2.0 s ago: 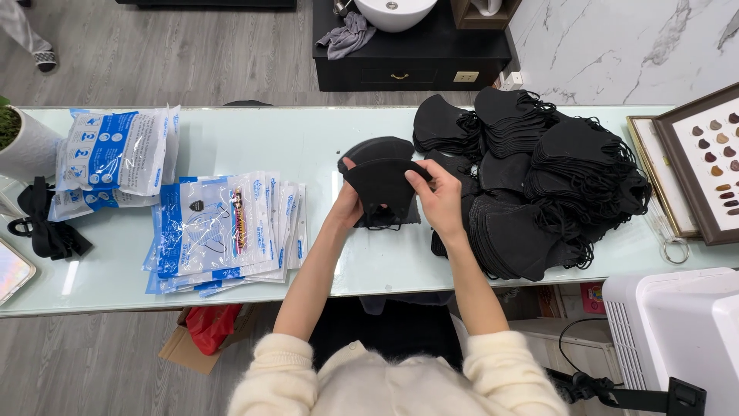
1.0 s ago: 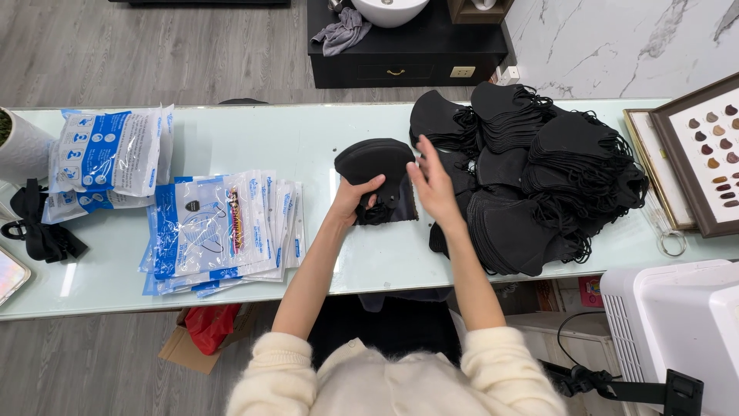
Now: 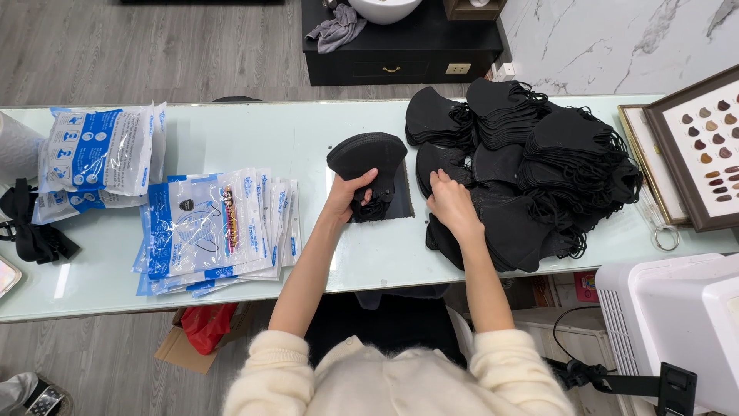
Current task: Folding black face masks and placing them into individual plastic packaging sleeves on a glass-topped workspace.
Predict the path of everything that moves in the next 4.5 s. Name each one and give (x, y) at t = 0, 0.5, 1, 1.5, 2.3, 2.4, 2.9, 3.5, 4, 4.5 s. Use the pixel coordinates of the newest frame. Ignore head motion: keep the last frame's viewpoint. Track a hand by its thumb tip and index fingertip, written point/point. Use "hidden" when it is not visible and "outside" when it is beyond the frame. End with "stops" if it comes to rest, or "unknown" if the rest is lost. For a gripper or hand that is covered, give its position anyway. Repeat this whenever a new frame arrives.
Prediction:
stack of black face masks: (367, 159) (357, 151) (370, 157) (377, 169) (368, 161) (368, 161) (367, 160) (369, 151) (382, 174) (380, 181)
black face mask: (436, 164) (400, 183) (376, 175) (380, 170) hidden hidden hidden hidden hidden hidden
black face mask: hidden hidden hidden hidden (434, 166) (434, 166) (435, 169) (378, 190) (383, 174) hidden
left hand: (378, 170)/(371, 158) (359, 154)/(362, 153) (325, 160)/(379, 155) (381, 180)/(375, 161) (380, 175)/(369, 159) (379, 175)/(369, 157) (377, 174)/(370, 159) (328, 151)/(384, 156) (376, 174)/(380, 162) (370, 181)/(381, 177)
right hand: (436, 197)/(433, 175) (432, 170)/(427, 168) (398, 160)/(398, 160) (402, 154)/(411, 146) (419, 189)/(438, 159) (420, 192)/(438, 161) (440, 183)/(439, 168) (406, 171)/(401, 164) (409, 157)/(412, 153) (400, 155)/(395, 150)

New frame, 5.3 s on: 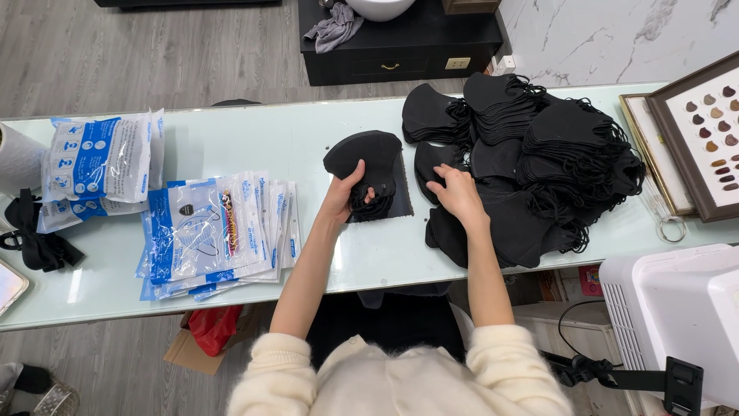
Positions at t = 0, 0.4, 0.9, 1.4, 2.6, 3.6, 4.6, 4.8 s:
stack of black face masks: (365, 158) (350, 151) (371, 162) (377, 172) (369, 162) (358, 147) (376, 172) (371, 164)
black face mask: (434, 163) (429, 158) (376, 176) (378, 172) hidden hidden hidden hidden
black face mask: hidden hidden hidden hidden (432, 164) (384, 183) (377, 172) hidden
left hand: (365, 164)/(364, 153) (353, 159)/(353, 149) (324, 163)/(374, 154) (384, 189)/(384, 166) (374, 173)/(374, 162) (325, 153)/(371, 150) (385, 191)/(384, 171) (377, 182)/(376, 165)
right hand: (431, 183)/(436, 167) (455, 148)/(448, 144) (404, 150)/(401, 151) (401, 146)/(405, 140) (427, 193)/(437, 170) (416, 162)/(413, 159) (400, 151)/(394, 137) (421, 153)/(420, 139)

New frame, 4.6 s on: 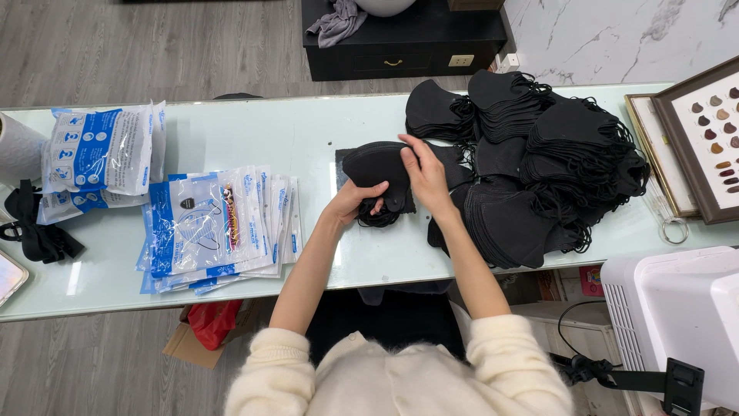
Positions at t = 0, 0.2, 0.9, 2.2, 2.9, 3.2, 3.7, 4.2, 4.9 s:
stack of black face masks: (379, 169) (374, 160) (366, 156) (372, 149) (379, 171) (378, 165) (367, 157) (355, 148) (370, 155)
black face mask: hidden (428, 169) (433, 162) (376, 176) (379, 171) hidden hidden hidden hidden
black face mask: hidden hidden hidden hidden hidden hidden (431, 161) (424, 168) (377, 172)
left hand: (387, 187)/(386, 168) (380, 178)/(378, 161) (375, 170)/(371, 152) (338, 154)/(380, 152) (387, 189)/(389, 168) (384, 180)/(384, 162) (373, 168)/(371, 155) (366, 160)/(359, 147) (330, 160)/(380, 159)
right hand: (404, 147)/(398, 133) (424, 150)/(424, 135) (428, 194)/(435, 168) (400, 157)/(397, 153) (400, 153)/(395, 140) (417, 154)/(414, 143) (430, 188)/(431, 170) (447, 155)/(442, 147) (399, 152)/(401, 152)

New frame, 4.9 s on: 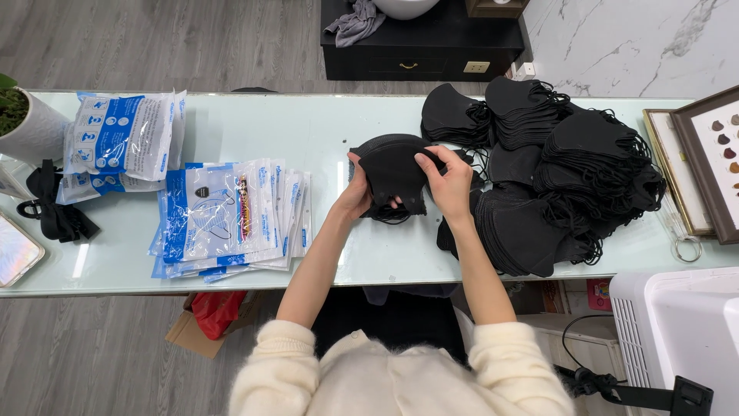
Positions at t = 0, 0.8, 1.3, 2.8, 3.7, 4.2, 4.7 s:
stack of black face masks: (388, 155) (388, 167) (380, 154) (384, 159) (366, 149) (374, 148) (379, 160)
black face mask: hidden (461, 169) (444, 165) hidden hidden hidden hidden
black face mask: hidden hidden hidden (467, 172) (433, 157) hidden hidden
left hand: (348, 157)/(397, 160) (397, 178)/(396, 164) (388, 164)/(385, 160) (395, 177)/(391, 162) (362, 149)/(371, 146) (374, 154)/(380, 153) (373, 156)/(369, 134)
right hand: (418, 154)/(420, 153) (417, 153)/(410, 137) (440, 193)/(440, 176) (422, 146)/(428, 123) (462, 146)/(455, 139) (385, 154)/(400, 130) (377, 177)/(384, 164)

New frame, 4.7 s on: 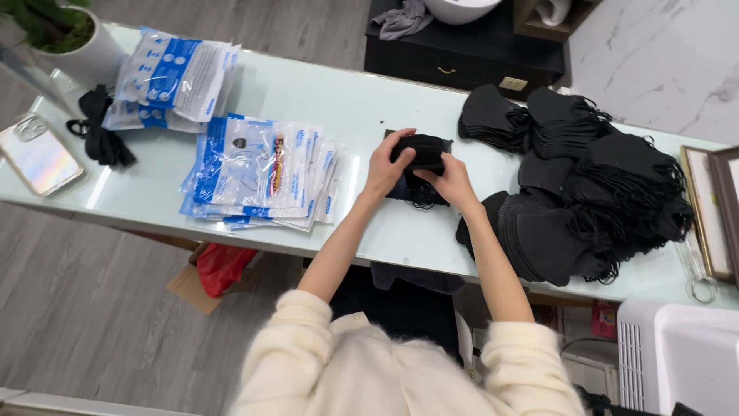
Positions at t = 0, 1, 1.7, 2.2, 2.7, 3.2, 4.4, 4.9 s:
stack of black face masks: (419, 155) (428, 156) (432, 155) (478, 138) (482, 140) (455, 151) (470, 144) (454, 156)
blue and white plastic sleeve: (248, 166) (248, 166) (246, 166) (386, 128) (397, 144) (384, 144) (399, 140) (395, 141)
left hand: (417, 148)/(415, 128) (378, 153)/(373, 139) (274, 168)/(274, 179) (410, 154)/(409, 163) (418, 184)/(416, 181) (414, 158)/(415, 163) (419, 168)/(417, 159) (416, 171)/(418, 146)
right hand: (414, 171)/(422, 160) (434, 156)/(443, 140) (440, 156)/(449, 141) (485, 147)/(502, 136) (488, 146)/(506, 135) (462, 153)/(473, 143) (471, 152)/(485, 142) (445, 157)/(455, 157)

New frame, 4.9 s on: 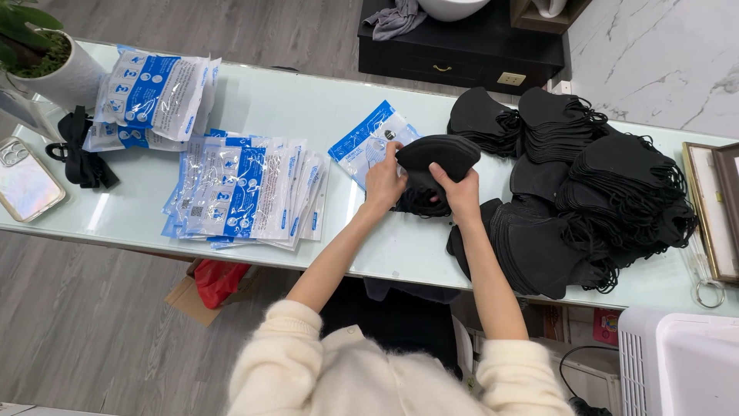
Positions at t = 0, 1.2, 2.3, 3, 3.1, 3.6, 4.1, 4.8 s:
stack of black face masks: (438, 159) (442, 166) (435, 173) (424, 171) (412, 171) (390, 177) hidden hidden
blue and white plastic sleeve: (374, 148) (375, 142) (396, 147) (415, 167) (408, 177) (397, 178) (394, 181) (388, 182)
left hand: (401, 175)/(401, 151) (403, 164)/(417, 144) (421, 162)/(431, 150) (417, 142)/(419, 116) (411, 144)/(413, 109) (387, 217)/(385, 151) (374, 151)/(383, 164) (369, 142)/(377, 168)
right hand: (428, 162)/(440, 160) (426, 169)/(441, 160) (442, 163)/(438, 150) (439, 159)/(426, 145) (425, 185)/(408, 179) (389, 173)/(384, 172) (403, 182)/(401, 177) (421, 162)/(419, 142)

